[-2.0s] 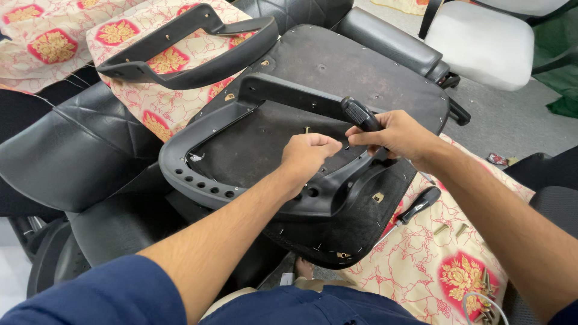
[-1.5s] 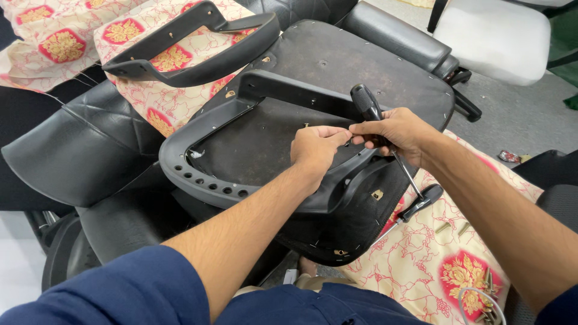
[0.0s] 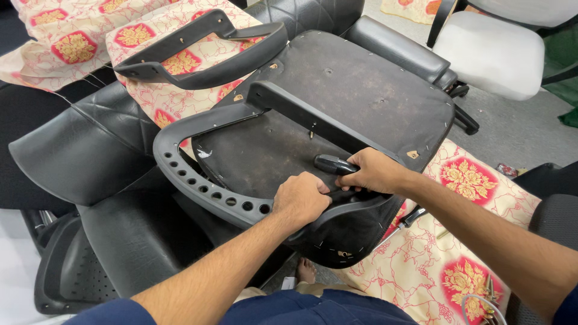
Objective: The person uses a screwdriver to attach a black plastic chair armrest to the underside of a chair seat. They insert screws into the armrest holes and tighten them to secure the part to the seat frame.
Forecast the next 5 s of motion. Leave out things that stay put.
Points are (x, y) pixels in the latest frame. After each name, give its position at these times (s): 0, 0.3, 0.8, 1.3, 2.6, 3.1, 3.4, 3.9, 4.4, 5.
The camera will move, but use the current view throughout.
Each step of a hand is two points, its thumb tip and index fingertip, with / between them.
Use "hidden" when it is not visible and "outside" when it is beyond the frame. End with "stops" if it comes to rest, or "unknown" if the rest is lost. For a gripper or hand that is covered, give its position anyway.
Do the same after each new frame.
black-handled screwdriver: (354, 172) (362, 165) (360, 175) (360, 175) (408, 126) (398, 148) (396, 148) (386, 147) (380, 143) (383, 150)
left hand: (326, 201)/(325, 194) (322, 193)/(323, 190) (336, 194)/(337, 193) (335, 194)/(337, 193) (341, 192)/(342, 188) (342, 193)/(342, 187) (342, 193)/(344, 187) (341, 194)/(343, 189) (340, 193)/(345, 186) (340, 201)/(337, 196)
right hand: (340, 184)/(349, 189) (348, 178)/(349, 180) (346, 191)/(355, 193) (347, 191)/(359, 192) (395, 126)/(405, 116) (385, 150)/(397, 143) (385, 152)/(395, 145) (377, 159)/(372, 138) (371, 158)/(366, 144) (374, 167)/(362, 157)

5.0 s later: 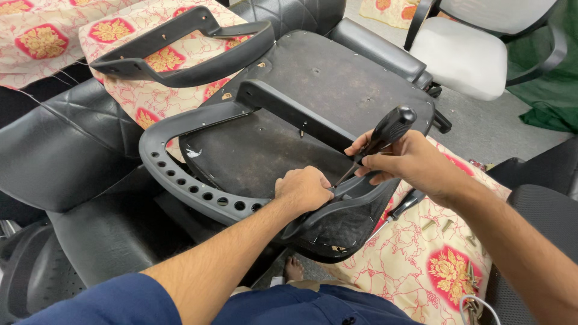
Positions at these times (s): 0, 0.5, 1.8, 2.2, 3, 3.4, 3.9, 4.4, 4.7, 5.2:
black plastic armrest with a row of holes: (231, 209) (215, 208) (217, 205) stops
right hand: (365, 163)/(353, 154) (356, 169)/(355, 159) (363, 168)/(355, 155) (349, 165)/(355, 158) (352, 173)/(347, 162) (356, 163)/(354, 154) (353, 166)/(355, 159) (360, 170)/(368, 163) (365, 171)/(356, 159) (359, 171)/(358, 159)

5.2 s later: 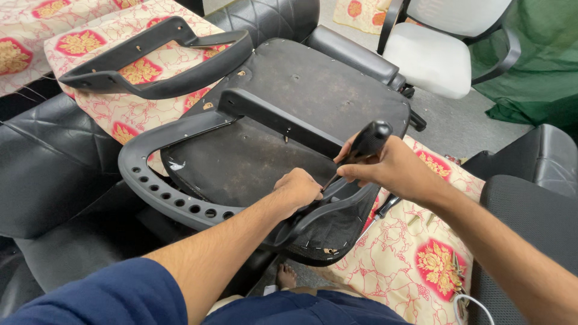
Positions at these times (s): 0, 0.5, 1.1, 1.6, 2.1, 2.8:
black-handled screwdriver: (355, 156) (353, 155) (355, 156) (351, 157) (353, 161) (387, 147)
black plastic armrest with a row of holes: (202, 218) (200, 218) (214, 220) (215, 220) (192, 225) (222, 210)
small metal screw: hidden hidden (329, 195) (331, 202) (324, 209) (324, 209)
left hand: (321, 195)/(321, 195) (321, 196)/(320, 193) (315, 195)/(318, 191) (318, 195)/(317, 190) (283, 176)/(286, 169) (309, 210)/(294, 192)
right hand: (342, 174)/(340, 162) (342, 173)/(347, 161) (346, 177)/(341, 164) (348, 177)/(341, 162) (344, 180)/(342, 165) (369, 161)/(374, 157)

